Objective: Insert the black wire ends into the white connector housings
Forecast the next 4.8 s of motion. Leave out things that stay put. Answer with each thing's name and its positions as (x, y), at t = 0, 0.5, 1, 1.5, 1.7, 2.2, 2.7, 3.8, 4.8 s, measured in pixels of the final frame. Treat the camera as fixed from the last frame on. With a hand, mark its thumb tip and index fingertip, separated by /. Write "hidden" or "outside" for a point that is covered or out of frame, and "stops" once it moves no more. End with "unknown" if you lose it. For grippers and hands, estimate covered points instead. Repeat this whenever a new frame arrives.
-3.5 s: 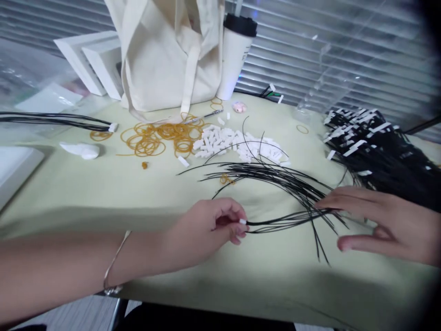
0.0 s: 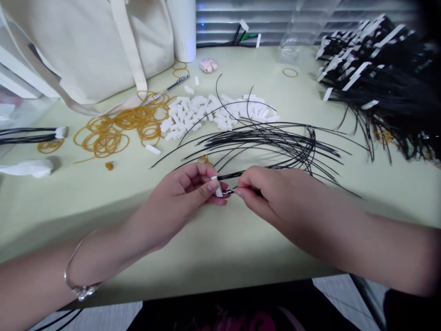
white connector housing with black wires: (217, 187) (217, 187) (216, 187) (216, 186) (216, 188) (215, 185) (216, 187) (221, 189) (204, 189)
single black wire: (236, 190) (235, 192) (230, 192) (229, 193) (226, 197) (231, 187) (229, 190) hidden hidden
left hand: (225, 181)/(218, 182) (223, 182)/(217, 182) (224, 182)/(219, 183) (225, 182)/(219, 182) (226, 184)/(220, 184) (224, 180)/(218, 180) (225, 185)/(219, 184) (223, 193)/(226, 186) (196, 191)/(207, 172)
right hand: (246, 189)/(249, 199) (245, 191)/(251, 203) (235, 190)/(239, 199) (238, 196)/(236, 198) (232, 194)/(231, 200) (237, 188)/(239, 194) (235, 188)/(238, 201) (234, 199)/(228, 178) (318, 147)/(303, 148)

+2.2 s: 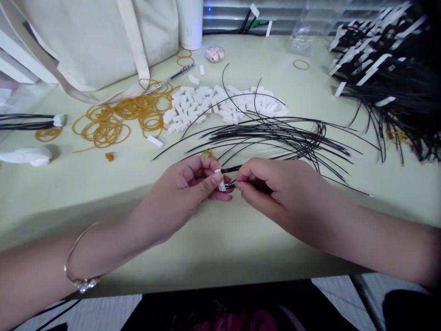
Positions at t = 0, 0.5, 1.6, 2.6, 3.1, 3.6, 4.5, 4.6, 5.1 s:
white connector housing with black wires: (220, 180) (222, 182) (227, 184) (210, 183) hidden hidden hidden hidden hidden
white connector housing: hidden hidden hidden hidden hidden hidden (240, 208) (244, 221) (245, 232)
left hand: (230, 175)/(223, 175) (231, 180)/(225, 179) (230, 188)/(232, 181) (204, 185)/(218, 164) (233, 278)/(273, 259) (238, 251)/(212, 264) (244, 214)/(242, 210) (249, 228)/(247, 223) (255, 250)/(248, 243)
right hand: (242, 184)/(244, 190) (241, 183)/(243, 197) (241, 195)/(235, 173) (334, 142)/(316, 143) outside (279, 112)/(273, 112) (310, 114)/(304, 113) (307, 121)/(301, 119) (273, 115)/(274, 109)

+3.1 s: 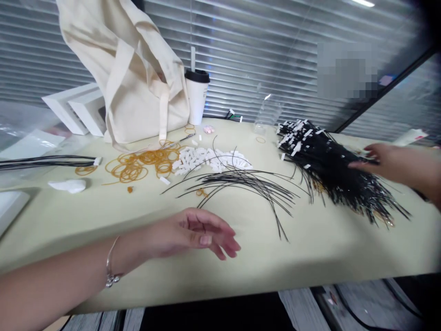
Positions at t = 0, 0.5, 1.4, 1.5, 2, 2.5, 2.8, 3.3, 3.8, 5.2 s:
white connector housing: hidden hidden (221, 226) (223, 234) (224, 245) (224, 249) (224, 249) (223, 252) (225, 255) (224, 260)
left hand: (214, 244)/(231, 240) (217, 232)/(204, 250) (223, 228)/(222, 229) (225, 237)/(225, 238) (229, 254)/(226, 254) (226, 260)/(229, 255) (226, 261)/(228, 256) (225, 263)/(228, 260) (226, 268)/(230, 264) (225, 272)/(227, 271)
right hand: (353, 158)/(367, 153) (248, 169)/(245, 168) (264, 173)/(262, 171) (263, 176)/(262, 174) (242, 171)/(244, 167) (248, 152)/(249, 154) (238, 169)/(241, 173) (209, 172)/(206, 171) (215, 196)/(218, 199) (231, 180)/(241, 176)

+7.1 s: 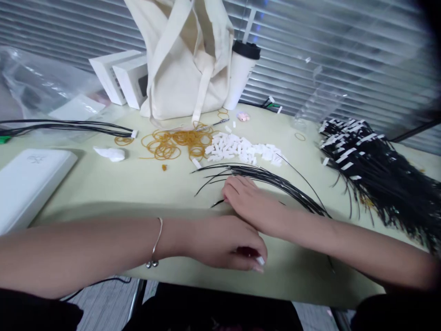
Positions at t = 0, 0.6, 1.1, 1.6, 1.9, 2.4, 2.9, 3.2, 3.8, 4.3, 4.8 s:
white connector housing: (260, 261) (253, 203) (253, 204) (253, 206) (253, 207) (253, 205) (252, 207) (253, 207) (252, 210) stops
small bunch of black wires: (276, 204) (316, 245) (316, 251) (320, 256) (322, 258) (320, 256) (318, 256) (318, 255) (318, 255) (323, 265) (319, 262)
left hand: (261, 275)/(261, 270) (259, 210)/(257, 209) (258, 212)/(257, 210) (257, 213)/(256, 213) (258, 214)/(257, 214) (258, 211)/(257, 211) (259, 215)/(257, 217) (258, 214)/(258, 216) (257, 217)/(257, 220) (256, 218)/(257, 223) (258, 213)/(258, 223)
right hand: (231, 196)/(229, 200) (274, 211)/(276, 220) (276, 212)/(279, 223) (275, 214)/(279, 224) (274, 216)/(275, 225) (276, 215)/(278, 224) (274, 217)/(274, 226) (274, 215)/(277, 226) (272, 215)/(273, 226) (267, 215)/(274, 227) (265, 207)/(259, 215)

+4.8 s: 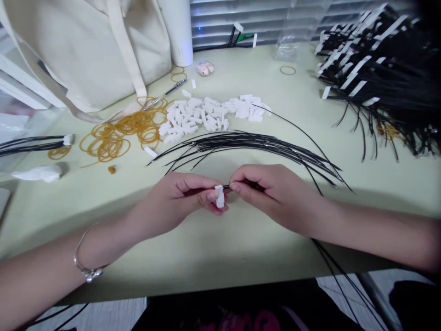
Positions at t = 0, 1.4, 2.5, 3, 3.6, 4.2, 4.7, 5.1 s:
white connector housing: (219, 196) (226, 217) (227, 218) (221, 215) (196, 176) (206, 180) stops
small bunch of black wires: (313, 239) (279, 225) (266, 225) (276, 238) (217, 159) (227, 164) stops
small bunch of black wires: hidden (207, 158) (171, 176) (151, 164) (226, 179) (234, 180) stops
left hand: (222, 197)/(226, 208) (227, 225)/(230, 226) (225, 228)/(222, 234) (224, 225)/(222, 230) (206, 174)/(205, 172) (214, 180)/(215, 179) stops
right hand: (232, 185)/(232, 195) (200, 158)/(207, 160) (166, 179)/(171, 178) (148, 159)/(157, 164) (230, 180)/(245, 189) (244, 175)/(251, 185) (247, 177)/(251, 188) (248, 178)/(252, 189)

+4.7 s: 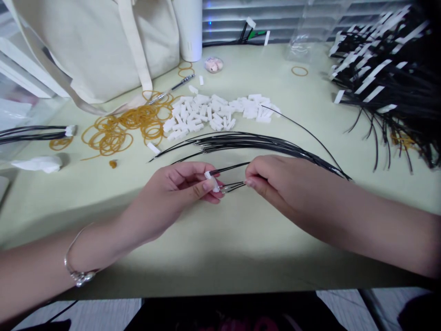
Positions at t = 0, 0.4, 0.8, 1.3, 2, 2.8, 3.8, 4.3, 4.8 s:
small bunch of black wires: (234, 166) (235, 167) (234, 170) (231, 173) (230, 174) (231, 175) (298, 176) (223, 166) (226, 169)
small bunch of black wires: (240, 185) (240, 185) (238, 187) (237, 189) (236, 194) (236, 193) (228, 195) (230, 185) (228, 187)
left hand: (219, 181)/(222, 182) (221, 182)/(223, 181) (221, 186)/(223, 183) (221, 188)/(222, 184) (222, 189)/(223, 184) (224, 191)/(224, 186) (222, 187)/(224, 185) (219, 181)/(219, 177) (220, 184)/(221, 180)
right hand: (253, 181)/(256, 192) (254, 182)/(257, 193) (253, 183)/(254, 192) (244, 184)/(253, 194) (243, 190)/(257, 203) (244, 189)/(253, 201) (226, 194)/(225, 199) (239, 184)/(236, 191) unknown

